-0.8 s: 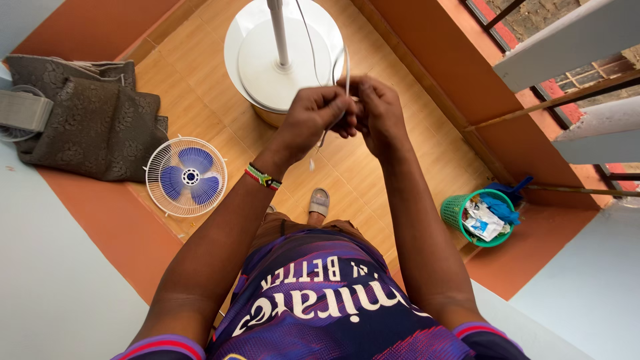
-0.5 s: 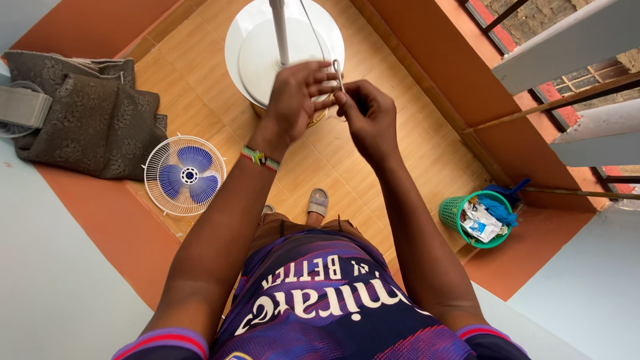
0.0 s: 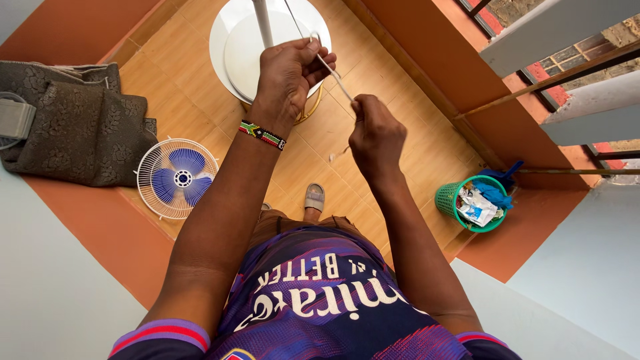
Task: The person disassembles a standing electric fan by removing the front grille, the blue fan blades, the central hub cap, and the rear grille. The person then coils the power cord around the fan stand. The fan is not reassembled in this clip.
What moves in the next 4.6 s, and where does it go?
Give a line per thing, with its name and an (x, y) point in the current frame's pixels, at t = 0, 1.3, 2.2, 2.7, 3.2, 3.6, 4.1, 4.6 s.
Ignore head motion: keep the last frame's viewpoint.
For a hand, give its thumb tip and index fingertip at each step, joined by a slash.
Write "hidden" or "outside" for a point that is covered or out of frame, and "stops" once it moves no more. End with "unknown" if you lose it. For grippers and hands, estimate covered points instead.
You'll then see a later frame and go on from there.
white power cord: (338, 80) (348, 83) (331, 93) (332, 77) (326, 72) (319, 85) (315, 80) (306, 52)
left hand: (313, 40)/(319, 44) (351, 35)/(354, 48) (327, 33)/(336, 50) (330, 82)/(335, 86) (313, 33)/(321, 46) (314, 35)/(324, 48) (315, 73)/(318, 93) (310, 17)/(309, 30)
right hand: (352, 105)/(353, 108) (337, 124)/(339, 118) (333, 130)/(331, 149) (330, 61)/(327, 71) (332, 98)/(330, 103) (318, 115)/(323, 118) (311, 51)/(314, 46) (320, 80)/(318, 79)

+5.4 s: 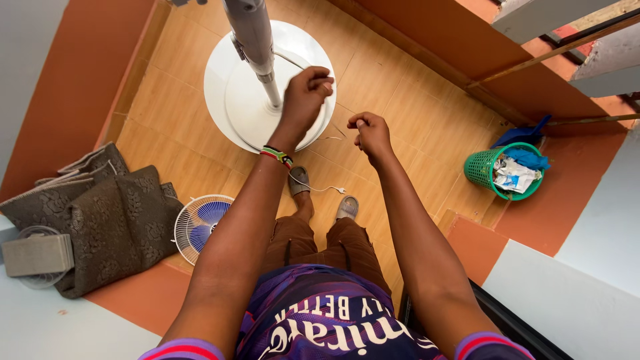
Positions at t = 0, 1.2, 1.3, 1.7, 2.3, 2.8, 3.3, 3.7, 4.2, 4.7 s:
white power cord: (328, 125) (271, 219) stops
black twist tie: hidden hidden hidden (302, 97) (231, 179) (114, 359) outside outside outside outside
left hand: (329, 85)/(330, 75) (287, 13)/outside (281, 17)/outside (291, 105)/(282, 97) (222, 188)/(221, 185) outside outside outside outside outside
right hand: (359, 119)/(350, 123) outside outside (338, 36)/(274, 52) (230, 166)/(236, 164) (105, 335)/(105, 339) outside outside outside (116, 300)/(124, 298)

